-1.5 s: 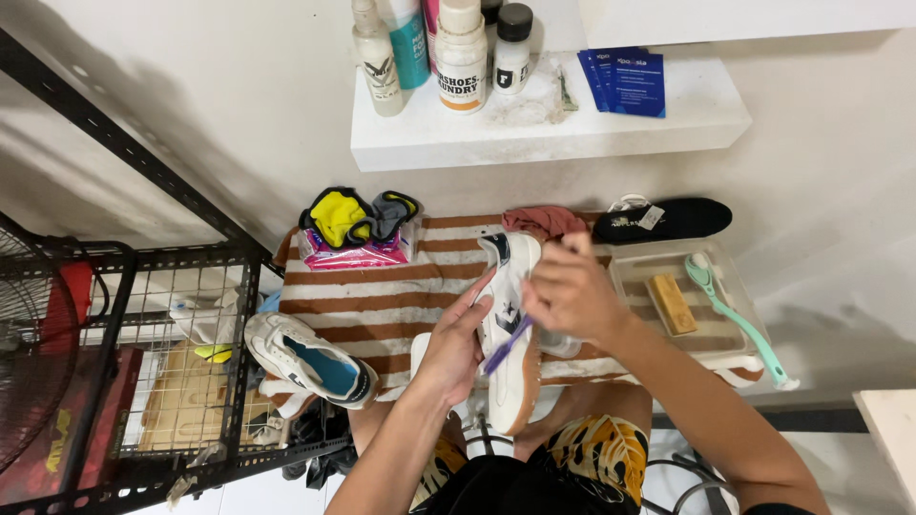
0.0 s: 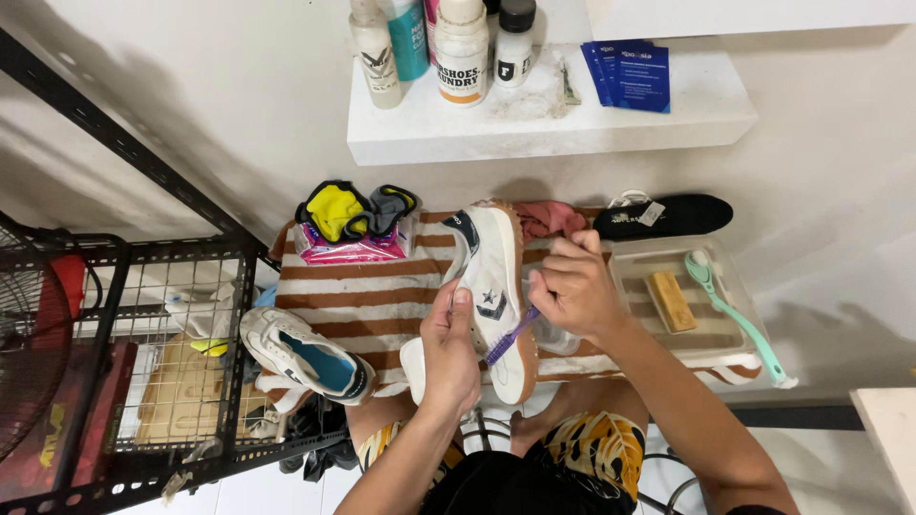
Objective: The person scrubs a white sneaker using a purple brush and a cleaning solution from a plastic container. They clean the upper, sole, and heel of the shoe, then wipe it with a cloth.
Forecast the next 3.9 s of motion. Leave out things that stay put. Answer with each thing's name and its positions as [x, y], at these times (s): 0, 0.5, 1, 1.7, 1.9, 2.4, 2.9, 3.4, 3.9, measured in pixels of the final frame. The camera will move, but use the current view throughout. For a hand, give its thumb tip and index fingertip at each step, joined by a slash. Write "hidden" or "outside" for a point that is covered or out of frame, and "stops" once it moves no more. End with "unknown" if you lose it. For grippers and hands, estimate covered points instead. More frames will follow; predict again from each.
white sneaker with star logo and gum sole: [497, 303] [500, 304] [507, 318] [487, 324] [485, 343] [447, 327] [386, 290] [382, 287] [396, 305]
purple brush: [512, 335] [513, 335] [503, 328] [516, 317] [514, 310] [534, 256] [499, 300] stops
yellow and grey cloth: [355, 210] [355, 210] [355, 210] [355, 210] [355, 210] [355, 210] [355, 210] [346, 191] [398, 232]
left hand: [460, 298]/[473, 281] [462, 297]/[478, 281] [475, 298]/[497, 300] [458, 294]/[478, 296] [465, 298]/[489, 306] [415, 305]/[437, 305] [348, 299]/[364, 284] [351, 295]/[365, 281] [373, 271]/[378, 255]
right hand: [532, 277]/[556, 306] [532, 277]/[553, 305] [536, 269]/[553, 295] [548, 252]/[566, 278] [549, 253]/[565, 270] [574, 230]/[588, 255] [419, 240]/[403, 203] [401, 167]/[408, 154] [417, 290]/[416, 286]

